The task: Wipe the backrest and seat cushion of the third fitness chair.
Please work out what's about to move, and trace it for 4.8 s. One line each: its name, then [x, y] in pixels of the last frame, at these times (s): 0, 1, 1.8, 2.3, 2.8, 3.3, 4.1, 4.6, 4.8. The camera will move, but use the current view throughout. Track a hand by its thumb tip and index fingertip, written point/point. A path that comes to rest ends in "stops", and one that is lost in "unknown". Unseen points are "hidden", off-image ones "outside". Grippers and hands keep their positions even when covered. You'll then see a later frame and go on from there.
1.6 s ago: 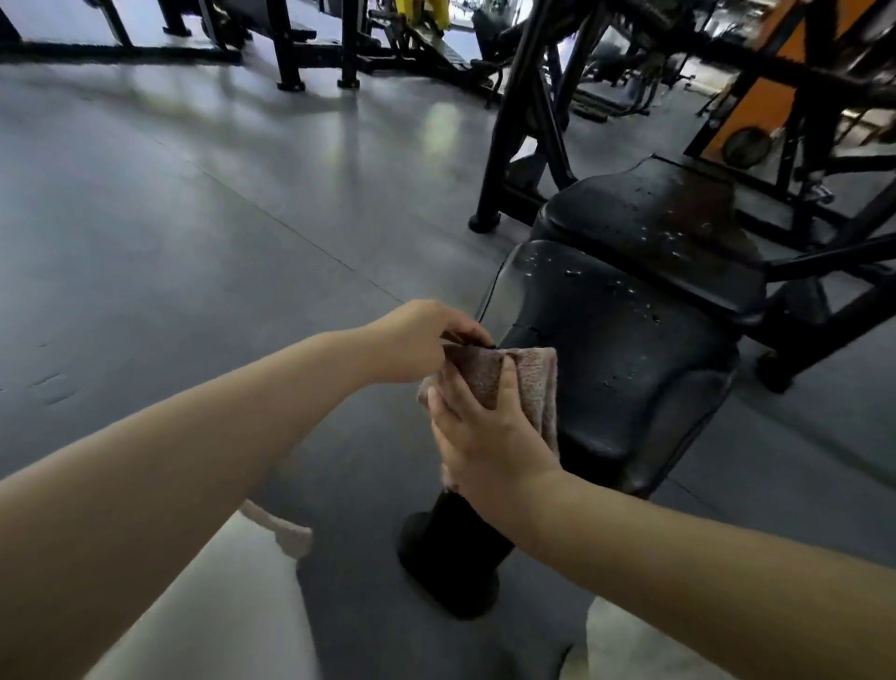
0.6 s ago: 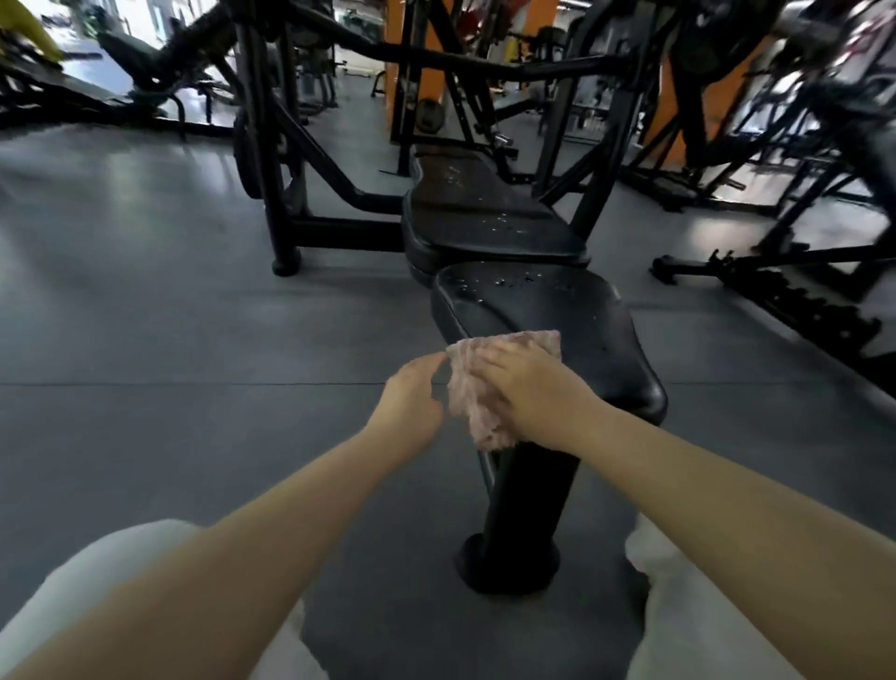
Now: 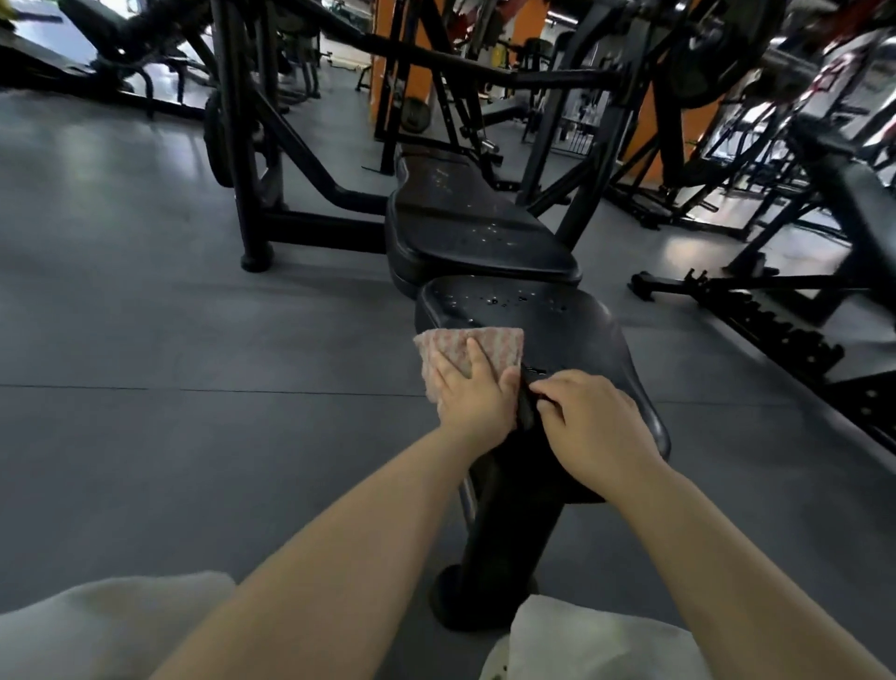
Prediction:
pinkish-beige cleaning cloth: [469, 362] [463, 288] [506, 296] [535, 299] [471, 293] [437, 287] [448, 303] [452, 343] [454, 351]
left hand: [511, 363]/[466, 335] [478, 300]/[486, 275] [506, 300]/[532, 284] [531, 299]/[553, 287] [471, 295]/[493, 275] [443, 295]/[452, 273] [450, 281]/[446, 272] [455, 327]/[426, 324] [451, 331]/[425, 327]
right hand: [539, 391]/[526, 373] [471, 368]/[471, 348] [471, 310]/[486, 311] [483, 295]/[495, 304] [463, 297]/[491, 294] [466, 309]/[490, 294] [474, 327]/[482, 300] [481, 344]/[486, 320] [483, 347]/[487, 319]

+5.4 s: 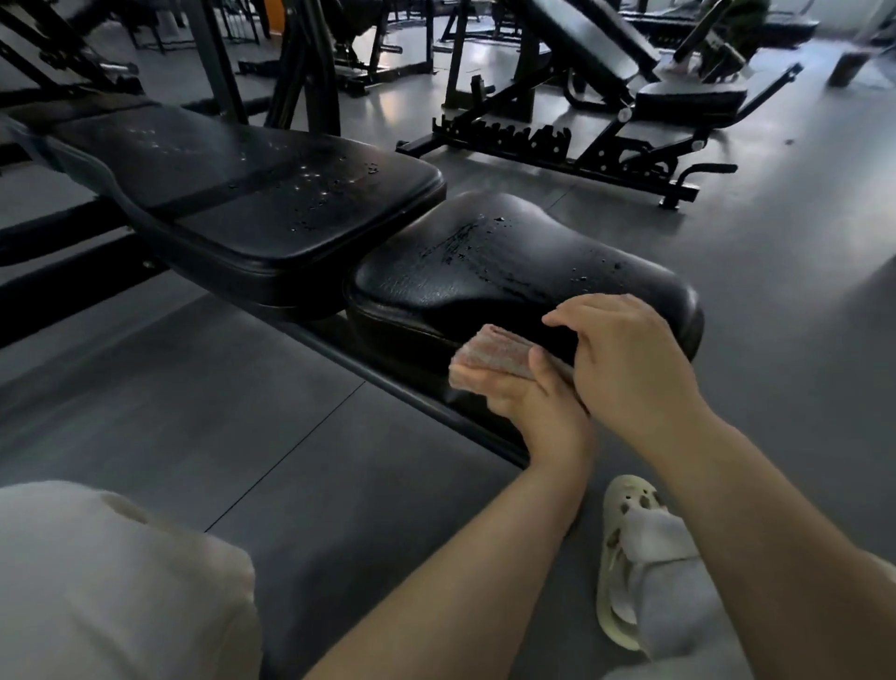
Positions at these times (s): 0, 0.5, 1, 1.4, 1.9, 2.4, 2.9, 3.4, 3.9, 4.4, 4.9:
pinkish-beige cleaning cloth: [510, 362] [532, 377] [541, 377] [551, 374] [626, 373] [649, 353] [625, 338] [631, 288] [629, 320] [449, 254] [431, 276]
left hand: [538, 335]/[454, 370] [507, 383]/[508, 385] [454, 380]/[479, 332] [450, 373]/[486, 322] [442, 368]/[482, 326] [444, 371]/[484, 325] [448, 363]/[489, 326] [445, 376]/[488, 327] [395, 358]/[443, 310] [389, 338]/[366, 204] [394, 329]/[355, 192]
right hand: [566, 324]/[539, 319] [494, 419]/[534, 370] [530, 366]/[548, 383] [541, 351]/[591, 414] [624, 343]/[679, 410] [650, 324]/[702, 335] [586, 321]/[618, 282] [607, 259]/[617, 242] [570, 284]/[595, 255] [381, 250]/[396, 220] [370, 282]/[387, 250]

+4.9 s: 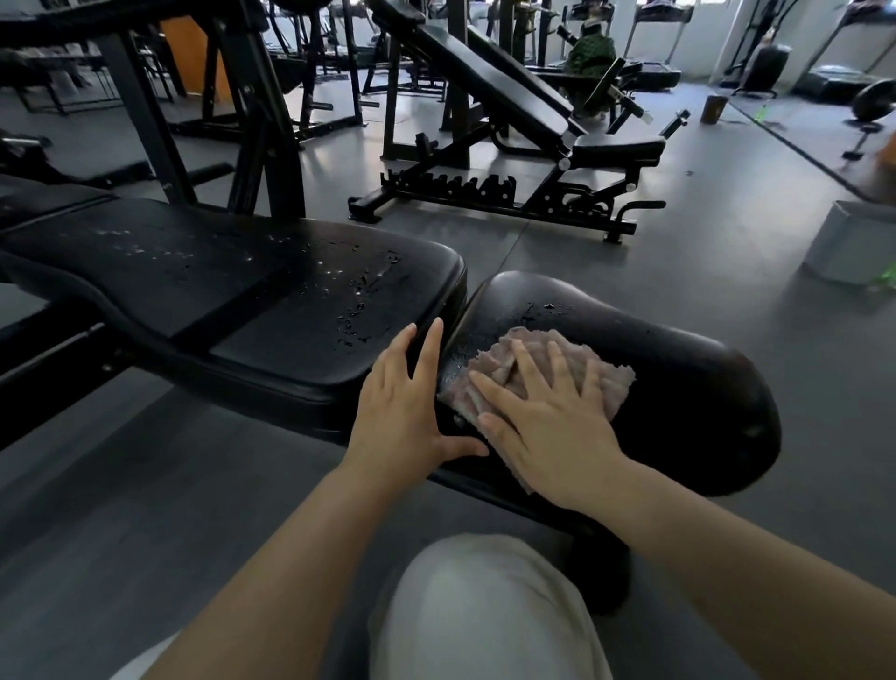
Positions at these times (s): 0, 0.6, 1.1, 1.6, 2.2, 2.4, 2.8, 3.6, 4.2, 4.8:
pinkish-beige cleaning cloth: [535, 393] [515, 297] [501, 310] [511, 331] [584, 311] [647, 335] [702, 389] [620, 329] [693, 365] [684, 346]
left hand: [492, 446]/[442, 316] [496, 451]/[445, 305] [488, 464]/[460, 337] [485, 459]/[465, 340] [508, 443]/[481, 378] [522, 392]/[497, 378] [527, 361]/[515, 349] [521, 364]/[516, 351] [520, 366]/[515, 359] [524, 367]/[518, 367]
right hand: [487, 414]/[465, 362] [468, 298]/[463, 286] [448, 320]/[437, 310] [467, 330]/[461, 306] [550, 288]/[561, 275] [613, 308]/[620, 295] [664, 373]/[672, 336] [575, 319]/[579, 293] [668, 343]/[677, 322] [648, 317]/[663, 314]

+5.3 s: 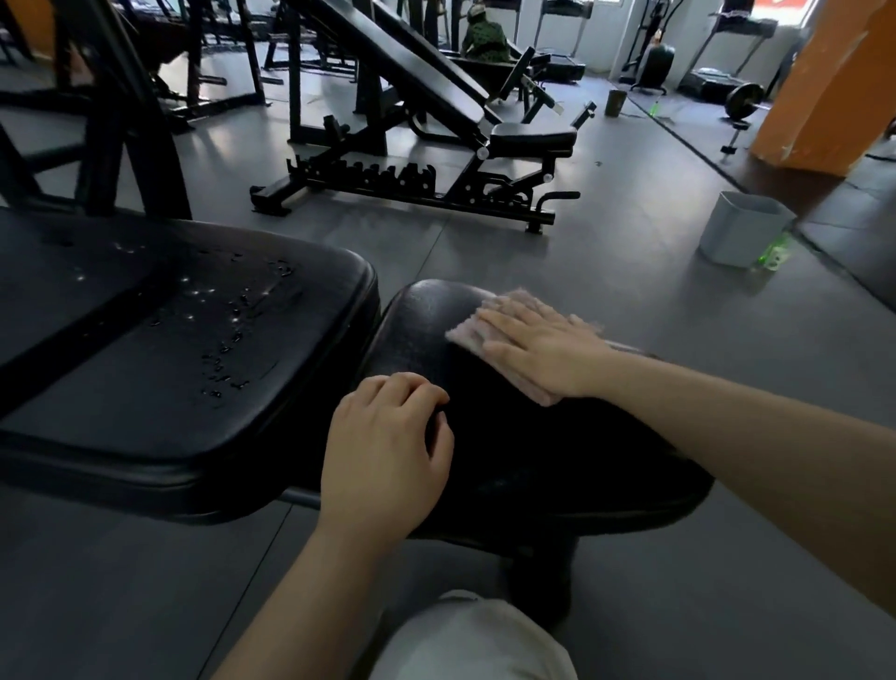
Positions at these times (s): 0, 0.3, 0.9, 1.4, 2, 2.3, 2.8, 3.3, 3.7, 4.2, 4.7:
pinkish-beige cleaning cloth: [515, 341] [456, 300] [391, 419] [627, 426] [521, 444] [602, 419] [435, 443] [341, 427] [318, 343] [316, 309] [250, 389]
left hand: [438, 415]/[440, 407] [438, 410]/[439, 380] [301, 426]/[316, 391] [385, 547]/[392, 453] [387, 538]/[392, 448] [391, 539]/[394, 447] [386, 440]/[356, 432] [279, 408]/[295, 392] [275, 330]/[287, 292] [360, 338]/[384, 301] [280, 470]/[336, 426]
right hand: [484, 339]/[481, 299] [412, 293]/[419, 274] [305, 454]/[300, 397] [586, 417]/[577, 383] [469, 476]/[464, 418] [528, 398]/[544, 355] [402, 434]/[379, 364] [383, 392]/[355, 409] [382, 321]/[358, 315] [347, 383]/[376, 340] [328, 413]/[336, 380]

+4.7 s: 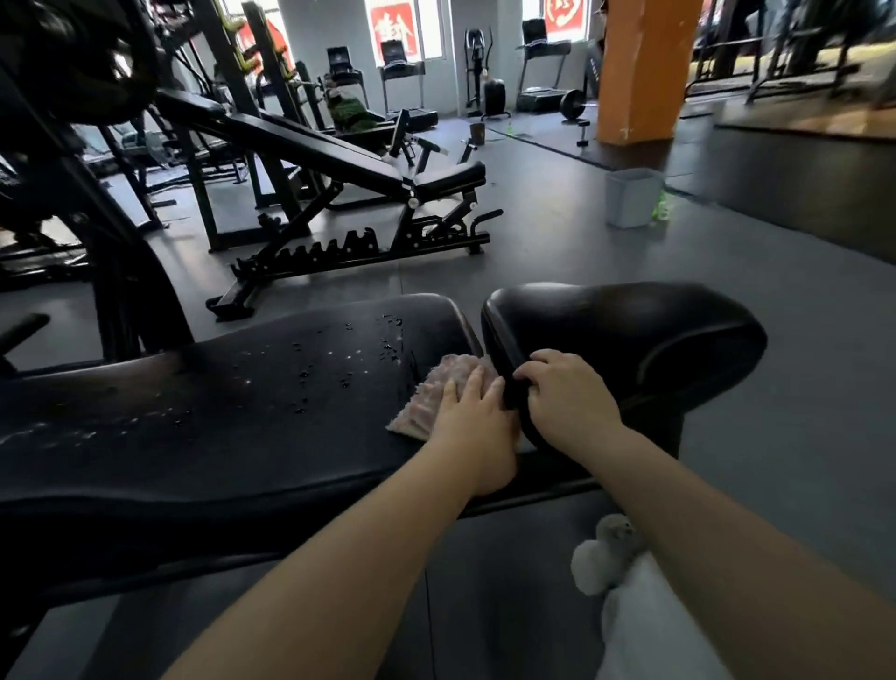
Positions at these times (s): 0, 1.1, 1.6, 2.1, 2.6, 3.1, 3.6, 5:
pinkish-beige cleaning cloth: [451, 398] [381, 459] [209, 492] [80, 502] outside outside outside outside
left hand: [512, 438]/[522, 398] [398, 519]/[444, 476] [228, 542]/[272, 509] [125, 531]/[149, 483] outside outside outside outside
right hand: [532, 381]/[512, 364] [448, 468]/[418, 426] [238, 505]/[251, 491] [162, 519]/[167, 509] [90, 503]/[92, 492] [62, 539]/[48, 507] [7, 553]/outside outside

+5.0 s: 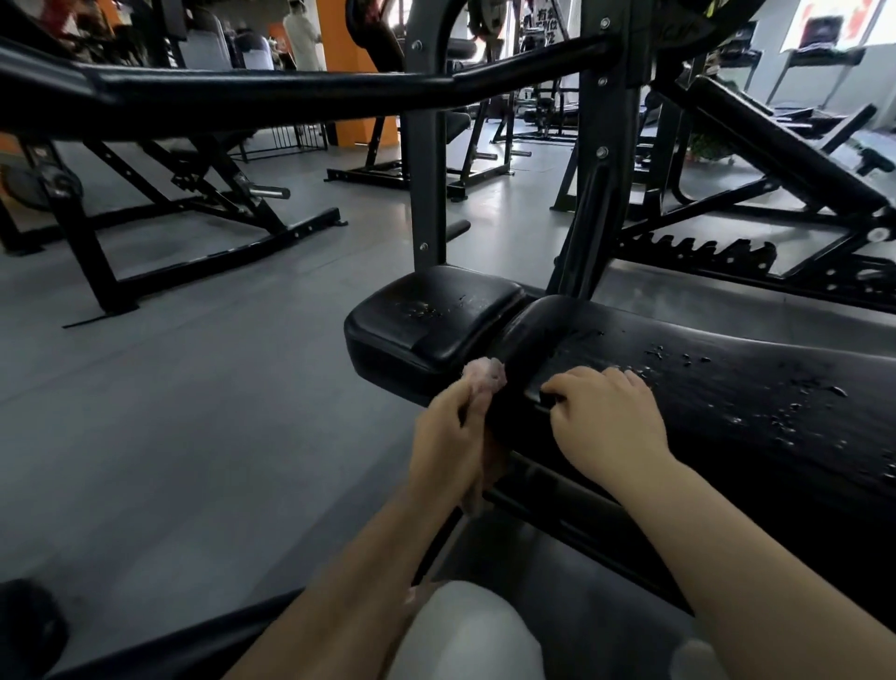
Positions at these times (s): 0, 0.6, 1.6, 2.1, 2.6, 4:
pinkish-beige cleaning cloth: [484, 400] [429, 339] [423, 353] [378, 328] [364, 319] [366, 307]
left hand: [486, 386]/[511, 377] [469, 347]/[487, 320] [429, 377]/[406, 347] [353, 330]/[346, 310] [334, 269]/[373, 301] [335, 283]/[368, 314]
right hand: [556, 393]/[536, 379] [491, 374]/[484, 369] [452, 363]/[433, 339] [388, 347]/[372, 317] [348, 345]/[351, 325] [348, 315]/[335, 310]

